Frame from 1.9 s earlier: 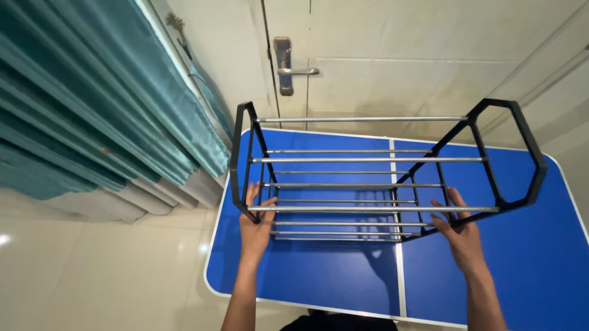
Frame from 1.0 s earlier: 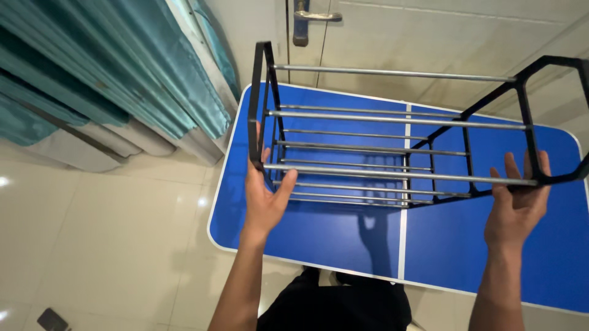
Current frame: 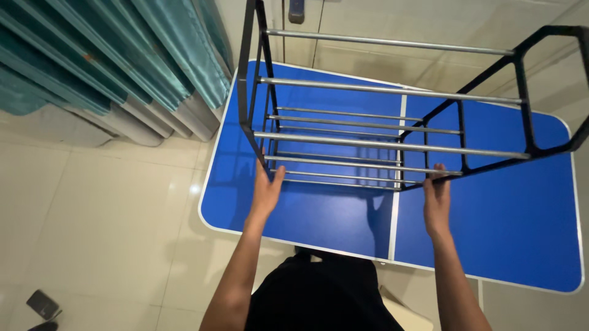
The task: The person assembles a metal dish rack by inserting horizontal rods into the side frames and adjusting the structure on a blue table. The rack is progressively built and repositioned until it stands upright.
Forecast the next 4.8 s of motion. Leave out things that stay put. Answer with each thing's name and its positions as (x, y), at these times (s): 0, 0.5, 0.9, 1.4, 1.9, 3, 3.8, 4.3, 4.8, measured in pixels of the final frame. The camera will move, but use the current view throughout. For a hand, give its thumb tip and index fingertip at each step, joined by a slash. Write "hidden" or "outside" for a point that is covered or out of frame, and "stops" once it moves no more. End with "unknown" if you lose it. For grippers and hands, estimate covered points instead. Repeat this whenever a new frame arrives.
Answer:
black-framed metal rod rack: (366, 121) (354, 126) (354, 128) (357, 130) (342, 124) (334, 144) (332, 142) (332, 138) (337, 143)
left hand: (283, 166)/(263, 145) (282, 180)/(262, 163) (279, 189)/(267, 174) (275, 194)/(270, 188) (254, 209)/(254, 198) (248, 207)/(239, 193) (246, 198)/(263, 190) (254, 194)/(261, 191) (267, 227)/(262, 213)
right hand: (428, 179)/(439, 164) (407, 194)/(428, 176) (395, 201)/(406, 186) (408, 198)/(416, 181) (432, 201)/(425, 183) (449, 188)/(441, 178) (448, 185)/(408, 178) (425, 184)/(399, 183) (413, 217)/(408, 209)

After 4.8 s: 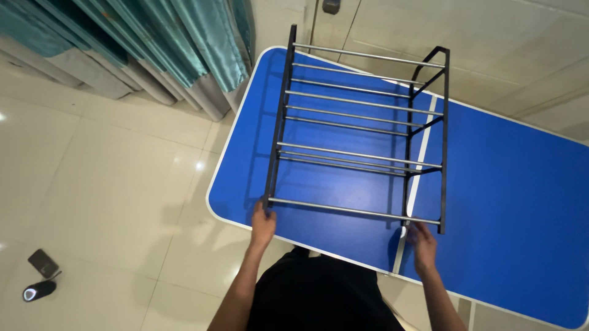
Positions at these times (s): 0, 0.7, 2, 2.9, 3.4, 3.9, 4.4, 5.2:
black-framed metal rod rack: (354, 138) (354, 137) (357, 131) (356, 132) (351, 135) (350, 131) (347, 125) (343, 122)
left hand: (271, 212)/(268, 197) (254, 154)/(255, 144) (270, 142)/(282, 142) (268, 145)/(263, 142) (278, 138)/(264, 126) (276, 132)/(262, 113) (279, 94)/(264, 82) (279, 104)/(265, 84)
right hand: (419, 223)/(415, 215) (482, 185)/(478, 176) (448, 169)/(421, 166) (443, 170)/(433, 169) (439, 151)/(440, 145) (434, 149)/(439, 141) (426, 129)/(440, 113) (419, 124)/(435, 111)

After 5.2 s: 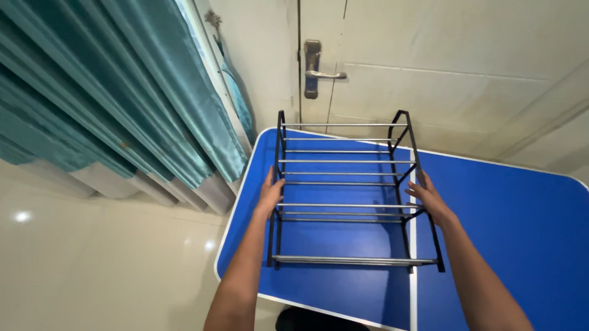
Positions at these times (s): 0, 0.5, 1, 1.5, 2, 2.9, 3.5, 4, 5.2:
black-framed metal rod rack: (342, 188) (347, 188) (349, 199) (352, 197) (352, 198) (355, 206) (345, 200) (348, 198) (364, 178)
left hand: (284, 180)/(271, 165) (287, 183)/(277, 167) (285, 220)/(278, 219) (267, 216)/(276, 215) (270, 222)/(281, 228) (267, 255)/(275, 258) (257, 252)/(262, 249) (282, 230)/(275, 225) (280, 232)/(275, 219)
right hand: (409, 183)/(422, 170) (413, 184)/(424, 171) (431, 230)/(431, 224) (449, 222)/(429, 222) (441, 232)/(419, 233) (443, 267)/(428, 275) (462, 264)/(442, 263) (448, 245)/(449, 234) (440, 249)/(446, 236)

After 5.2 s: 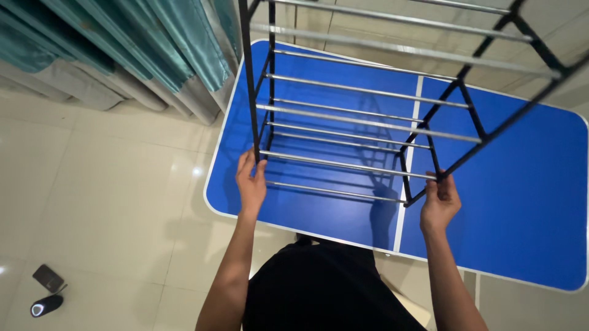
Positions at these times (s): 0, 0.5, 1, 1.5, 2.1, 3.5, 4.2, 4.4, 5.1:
black-framed metal rod rack: (364, 101) (357, 107) (353, 110) (357, 107) (368, 110) (360, 115) (377, 114) stops
left hand: (263, 160)/(257, 146) (258, 160)/(256, 150) (257, 130)/(233, 104) (256, 122)/(240, 97) (251, 131)/(219, 115) (265, 164)/(238, 150) (257, 155)/(228, 135) (229, 131)/(193, 111) (267, 110)/(205, 94)
right hand: (430, 180)/(440, 168) (420, 177)/(426, 165) (452, 161)/(478, 140) (457, 147)/(481, 120) (454, 157)/(477, 137) (477, 157)/(501, 132) (478, 167)/(523, 135) (517, 150)/(576, 121) (516, 140)/(563, 110)

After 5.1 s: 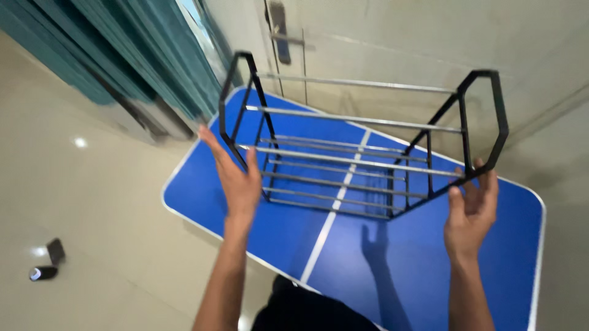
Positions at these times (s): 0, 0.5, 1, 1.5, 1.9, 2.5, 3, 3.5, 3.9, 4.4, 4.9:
black-framed metal rod rack: (348, 152) (334, 155) (335, 156) (338, 162) (341, 168) (347, 165) (353, 166) (343, 182) (333, 185) (340, 187) (341, 186)
left hand: (250, 145)/(202, 127) (402, 197)/(407, 181) (401, 197)/(407, 192) (332, 195)/(325, 183) (263, 192)/(230, 174) (267, 204)/(253, 190) (264, 203)/(259, 192) (260, 198)/(259, 193) (249, 203)/(254, 198) (250, 233)/(255, 223) (250, 237)/(248, 229)
right hand: (453, 188)/(486, 166) (439, 202)/(452, 183) (435, 205)/(443, 191) (421, 218)/(427, 205) (400, 235)/(436, 213) (393, 235)/(415, 211) (412, 236)/(424, 216) (423, 228)/(427, 213) (424, 223)/(422, 212) (417, 244)/(402, 237) (427, 252)/(416, 240)

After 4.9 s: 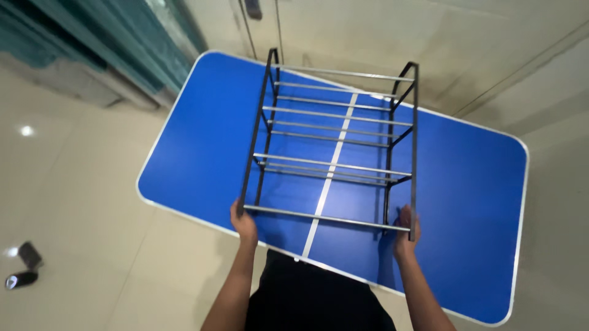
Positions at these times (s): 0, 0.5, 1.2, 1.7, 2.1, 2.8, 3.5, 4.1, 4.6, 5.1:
black-framed metal rod rack: (333, 145) (342, 141) (348, 145) (339, 133) (342, 139) (335, 133) (326, 129) (320, 130) (307, 138) (313, 136)
left hand: (240, 200)/(238, 193) (267, 208)/(256, 192) (272, 203)/(264, 186) (261, 187)/(250, 169) (258, 181)/(259, 177) (235, 193)/(238, 182) (228, 192)/(224, 183) (224, 170)/(220, 164) (214, 186)/(202, 169) (207, 173)/(211, 154)
right hand: (418, 210)/(408, 198) (385, 231)/(394, 218) (393, 238)/(415, 226) (420, 226)/(423, 212) (430, 215)/(421, 209) (400, 230)/(401, 222) (375, 224)/(384, 214) (382, 207)/(399, 196) (380, 214)/(385, 201) (402, 201)/(395, 187)

